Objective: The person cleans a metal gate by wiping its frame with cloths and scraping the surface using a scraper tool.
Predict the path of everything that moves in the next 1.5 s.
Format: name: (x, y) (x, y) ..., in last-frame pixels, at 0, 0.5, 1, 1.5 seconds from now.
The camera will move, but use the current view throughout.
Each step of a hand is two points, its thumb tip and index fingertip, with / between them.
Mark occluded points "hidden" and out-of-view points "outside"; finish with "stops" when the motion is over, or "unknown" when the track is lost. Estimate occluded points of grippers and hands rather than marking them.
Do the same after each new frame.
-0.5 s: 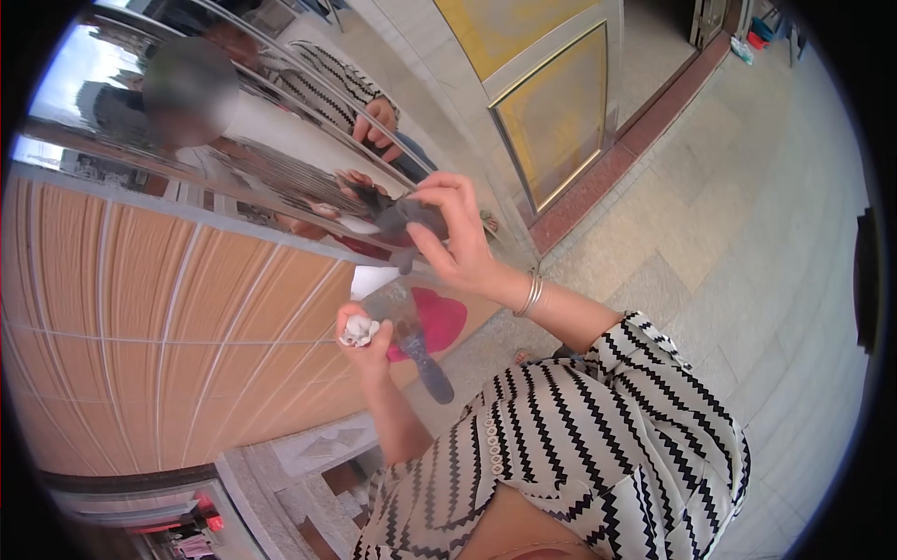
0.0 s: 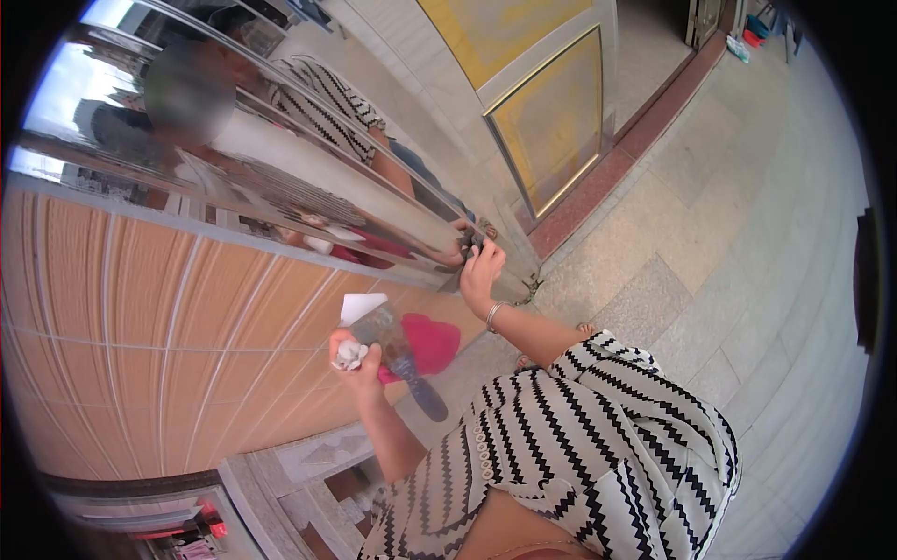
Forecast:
small dark gray cloth: (471, 246) (468, 257) (461, 266) (426, 248)
right hand: (474, 249)/(483, 239) (471, 257)/(476, 244) (461, 258)/(465, 249) (436, 244)/(434, 230)

